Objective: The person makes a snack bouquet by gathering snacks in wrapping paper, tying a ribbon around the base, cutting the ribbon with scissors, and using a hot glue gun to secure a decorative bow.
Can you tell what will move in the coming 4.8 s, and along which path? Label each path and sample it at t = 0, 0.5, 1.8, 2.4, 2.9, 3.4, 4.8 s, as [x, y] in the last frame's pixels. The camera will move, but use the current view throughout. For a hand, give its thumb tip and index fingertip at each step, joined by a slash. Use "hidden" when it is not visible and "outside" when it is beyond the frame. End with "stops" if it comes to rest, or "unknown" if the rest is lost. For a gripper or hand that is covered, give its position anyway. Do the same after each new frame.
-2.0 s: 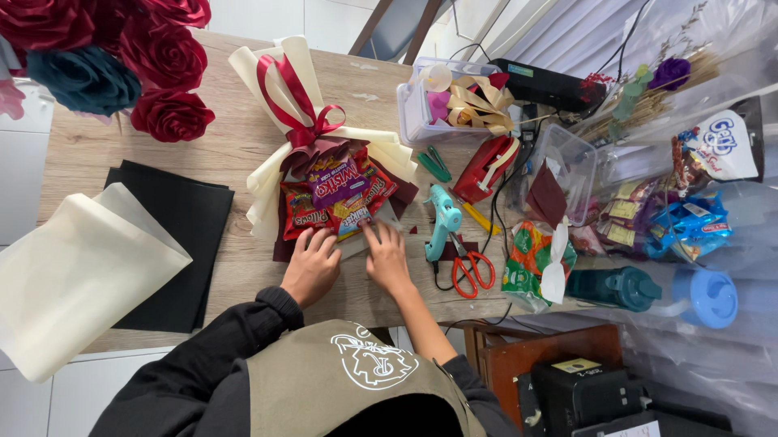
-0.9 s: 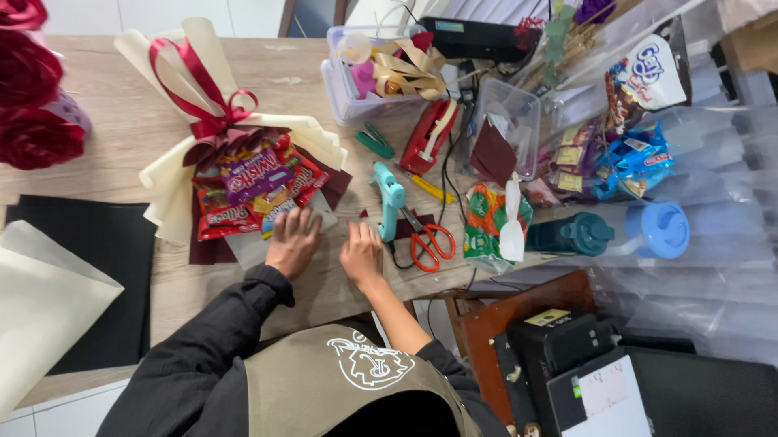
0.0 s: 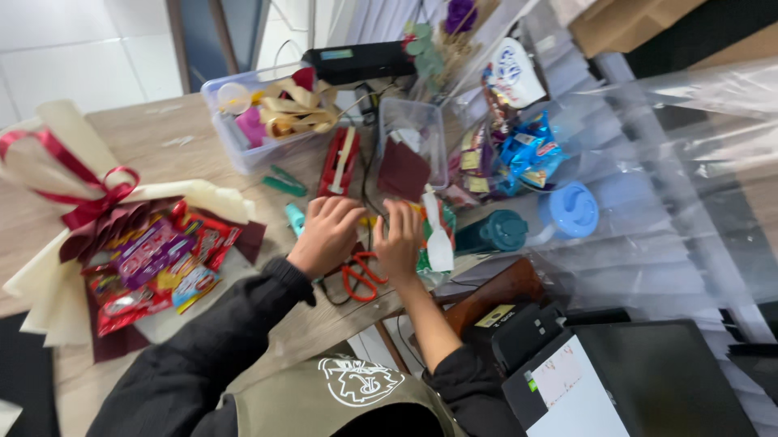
maroon paper square: [402, 170] [401, 173] [373, 244] stops
small clear sticker box: hidden [408, 137] [412, 165] [371, 223] [371, 219] [387, 209] [407, 169]
blue-green sticker label: hidden hidden hidden hidden hidden [396, 201] [312, 249]
left hand: [354, 229]/[367, 213] [393, 200]/[396, 194] [398, 168]/[387, 173] [362, 232]/[357, 239] [358, 233]/[352, 239] [373, 211]/[369, 214] [304, 260]/[305, 257]
right hand: [383, 216]/[384, 201] [406, 218]/[401, 203] [397, 193]/[403, 193] [375, 240]/[376, 232] [363, 240]/[370, 236] [396, 213]/[398, 215] [327, 246]/[325, 238]

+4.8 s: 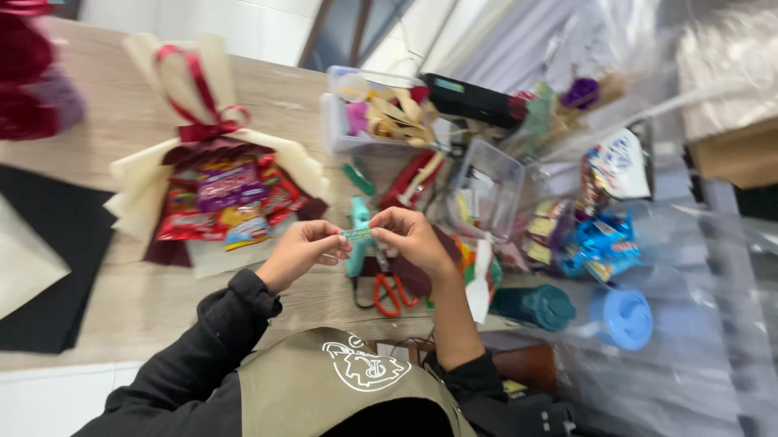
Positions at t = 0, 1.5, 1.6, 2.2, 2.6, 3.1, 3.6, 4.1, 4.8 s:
blue-green sticker label: [356, 233] [212, 299] [215, 298] [235, 276] [244, 271] [246, 269] [247, 270] [248, 264] [271, 275]
yellow sticker backing strip: hidden [226, 304] [228, 303] hidden hidden hidden hidden hidden [188, 283]
left hand: [346, 240]/[347, 239] [222, 289]/[223, 278] [224, 288]/[225, 277] [238, 275]/[239, 267] [250, 272]/[250, 264] [249, 268]/[250, 261] [251, 269]/[251, 261] [245, 267]/[246, 268] [180, 281]/[178, 289]
right hand: [371, 234]/[370, 226] [223, 284]/[220, 282] [225, 282]/[224, 282] [239, 273]/[233, 275] [246, 273]/[244, 271] [254, 268]/[247, 268] [250, 269]/[249, 267] [254, 265]/[253, 264] [290, 270]/[290, 272]

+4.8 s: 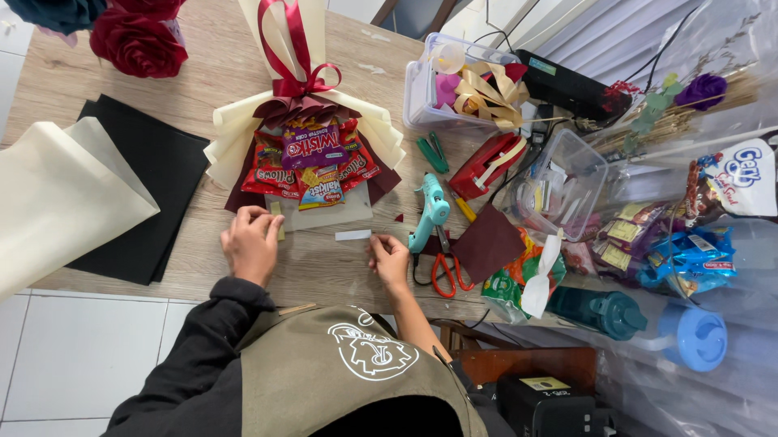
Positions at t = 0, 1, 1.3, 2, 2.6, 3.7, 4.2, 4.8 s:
blue-green sticker label: [353, 235] [357, 232] [357, 232] [357, 232] [357, 232] [363, 251] [364, 251] [362, 217]
turquoise hot glue gun: [434, 208] [432, 204] [430, 217] [408, 252] [409, 250] [398, 246] [399, 243] [437, 223]
left hand: [280, 218]/[275, 225] [353, 273]/[359, 232] [351, 272]/[360, 234] [350, 266]/[359, 232] [351, 266]/[360, 232] [332, 263]/[357, 254] [333, 264]/[357, 254] [347, 235]/[358, 219]
right hand: [371, 237]/[370, 238] [407, 217]/[443, 214] [409, 227]/[413, 220] [395, 261]/[409, 271] [394, 259]/[410, 271] [387, 257]/[397, 265] [386, 255]/[401, 261] [421, 225]/[432, 229]

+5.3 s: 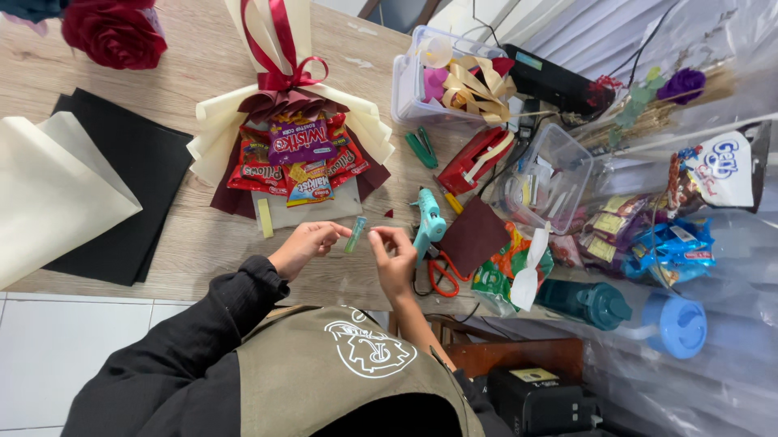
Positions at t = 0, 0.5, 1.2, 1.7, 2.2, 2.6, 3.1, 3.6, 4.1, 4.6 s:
blue-green sticker label: [355, 234] [349, 232] [337, 211] stops
left hand: [338, 238]/[352, 234] [331, 229]/[345, 229] [313, 257]/[319, 222] [313, 255]/[318, 223] [317, 255]/[317, 220] [325, 256]/[319, 215] [329, 252]/[321, 211] stops
right hand: [370, 234]/[373, 230] [350, 235]/[351, 234] [340, 214]/[346, 224] [339, 213]/[343, 218] [339, 213]/[342, 217] [339, 213]/[340, 216] [340, 212]/[340, 215] [348, 223]/[349, 224] [351, 231]/[352, 200] [350, 232]/[352, 202]

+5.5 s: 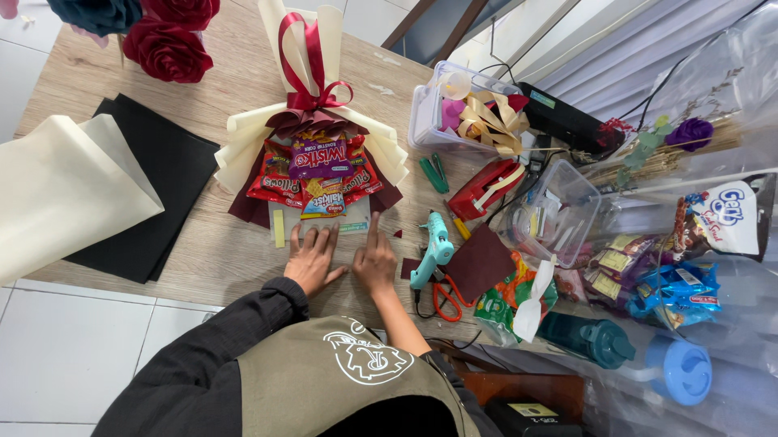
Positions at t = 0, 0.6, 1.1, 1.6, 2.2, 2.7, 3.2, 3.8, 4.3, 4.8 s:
snack bouquet in cream wrap with red ribbon: [315, 138] [315, 138] [311, 135] [324, 157] [330, 153] [329, 154] [337, 152] [339, 157] [355, 121] [328, 154]
blue-green sticker label: [353, 227] [353, 227] [343, 226] [372, 236] hidden hidden hidden hidden [424, 33] [326, 60]
yellow sticker backing strip: [278, 228] [278, 228] [269, 224] [307, 256] [299, 245] [304, 246] [308, 243] [339, 254] [456, 115] [395, 88]
left hand: [345, 270]/[337, 227] [333, 240]/[323, 205] [257, 181]/[209, 156] [266, 211]/[245, 220] [295, 123]/[288, 95] [305, 90]/[314, 84] [333, 116]/[347, 114] [327, 122]/[336, 119] [331, 173]/[290, 132] [333, 217]/[291, 212]
right hand: [364, 250]/[373, 214] [372, 232]/[406, 209] [382, 200]/[401, 199] [385, 208]/[423, 196] [355, 225]/[362, 213] [348, 210]/[364, 196] [348, 213]/[362, 199] [365, 209]/[378, 193] [352, 237]/[346, 230] [330, 222]/[329, 213]

